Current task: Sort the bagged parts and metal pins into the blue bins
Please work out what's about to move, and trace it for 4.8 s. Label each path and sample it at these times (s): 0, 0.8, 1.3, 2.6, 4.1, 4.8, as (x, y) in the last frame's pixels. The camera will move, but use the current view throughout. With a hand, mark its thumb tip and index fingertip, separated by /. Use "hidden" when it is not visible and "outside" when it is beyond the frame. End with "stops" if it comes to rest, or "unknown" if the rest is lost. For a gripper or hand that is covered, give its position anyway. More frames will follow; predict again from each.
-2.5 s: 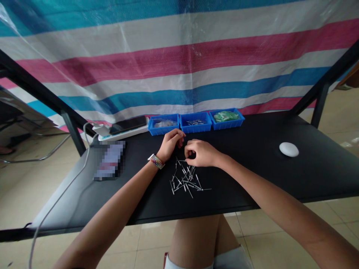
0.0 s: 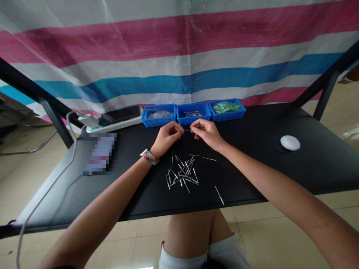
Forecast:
thin metal pin: (188, 130) (188, 130) (201, 108) hidden hidden hidden
thin metal pin: (219, 195) (219, 195) (219, 195) (192, 136) (189, 130) (188, 132)
right hand: (190, 129)/(191, 129) (192, 129)/(192, 129) (204, 110)/(207, 112) (194, 140)/(198, 139) (192, 130)/(195, 131) (192, 130)/(192, 130)

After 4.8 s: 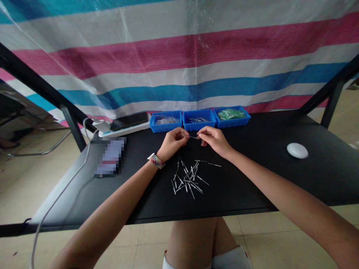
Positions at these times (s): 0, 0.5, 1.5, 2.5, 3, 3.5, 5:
thin metal pin: (201, 161) (201, 161) (200, 160) (199, 146) (198, 142) (195, 136) (195, 136)
right hand: (197, 135)/(197, 135) (198, 136)/(197, 136) (199, 158)/(195, 159) (202, 148)/(199, 147) (199, 139)/(200, 138) (198, 135)/(199, 136) (197, 138)/(199, 136)

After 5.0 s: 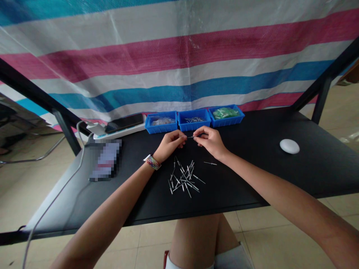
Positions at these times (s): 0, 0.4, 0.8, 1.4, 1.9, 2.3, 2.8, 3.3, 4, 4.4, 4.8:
thin metal pin: (190, 137) (191, 137) (191, 137) (201, 120) hidden hidden hidden hidden hidden hidden hidden
thin metal pin: (210, 164) (210, 164) (210, 164) (210, 164) (210, 164) (202, 152) (188, 143) (189, 142) (191, 138) stops
right hand: (193, 138)/(195, 136) (194, 136)/(195, 135) (193, 137)/(195, 137) (209, 122)/(204, 122) (208, 164)/(209, 161) (199, 154)/(201, 153) (190, 144)/(191, 144) (190, 143)/(191, 143) (193, 137)/(196, 136) stops

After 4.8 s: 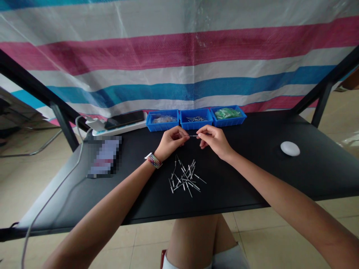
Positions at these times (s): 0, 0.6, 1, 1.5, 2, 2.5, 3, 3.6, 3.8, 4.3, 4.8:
thin metal pin: (194, 136) (194, 136) (195, 135) (193, 136) (194, 135) (204, 115) hidden hidden hidden hidden hidden
thin metal pin: (192, 164) (192, 164) (192, 164) (192, 164) (192, 164) (192, 164) (193, 162) (193, 152) (192, 141) (194, 135) (193, 136)
right hand: (196, 134)/(197, 134) (198, 135)/(199, 132) (198, 133)/(200, 132) (196, 135)/(197, 136) (198, 135)/(198, 134) (208, 121)/(207, 120) (197, 156)/(191, 158) (200, 149)/(199, 150) (199, 140)/(200, 141) (199, 135)/(200, 135) (195, 135)/(198, 136)

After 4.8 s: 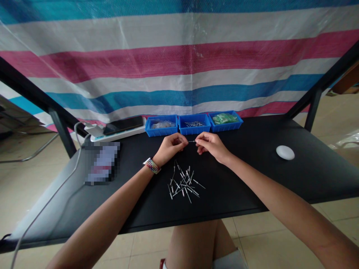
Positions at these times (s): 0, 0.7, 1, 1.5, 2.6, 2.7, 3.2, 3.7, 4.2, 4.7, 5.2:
thin metal pin: (192, 141) (193, 141) (192, 142) (197, 118) hidden hidden hidden hidden hidden hidden hidden
thin metal pin: (188, 170) (188, 170) (188, 170) (188, 170) (190, 161) (190, 162) (192, 143) (191, 140) (192, 141) (190, 141) (205, 124)
right hand: (194, 141)/(196, 142) (195, 143)/(197, 141) (194, 140)/(195, 142) (204, 126)/(202, 123) (196, 156)/(192, 159) (196, 157)/(192, 160) (198, 144)/(197, 145) (194, 144)/(195, 139) (195, 142)/(197, 139) (193, 144)/(195, 140) (209, 124)/(211, 125)

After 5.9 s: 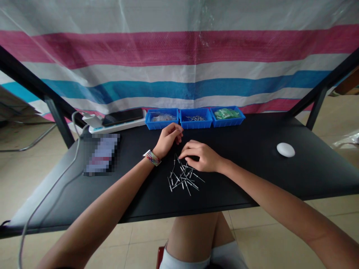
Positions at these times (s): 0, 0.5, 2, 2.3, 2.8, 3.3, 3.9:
thin metal pin: (179, 161) (185, 146) (193, 135) (194, 134) (193, 135) (201, 118) hidden
left hand: (183, 130)/(181, 132) (185, 130)/(183, 133) (192, 137)/(188, 136) (192, 136)/(187, 138) (191, 136)/(187, 136) (189, 136)/(187, 134) (185, 130)/(185, 132)
right hand: (186, 158)/(180, 162) (192, 148)/(188, 152) (195, 135)/(198, 132) (196, 135)/(198, 131) (195, 135)/(196, 135) (207, 118)/(206, 120) (183, 161)/(173, 163)

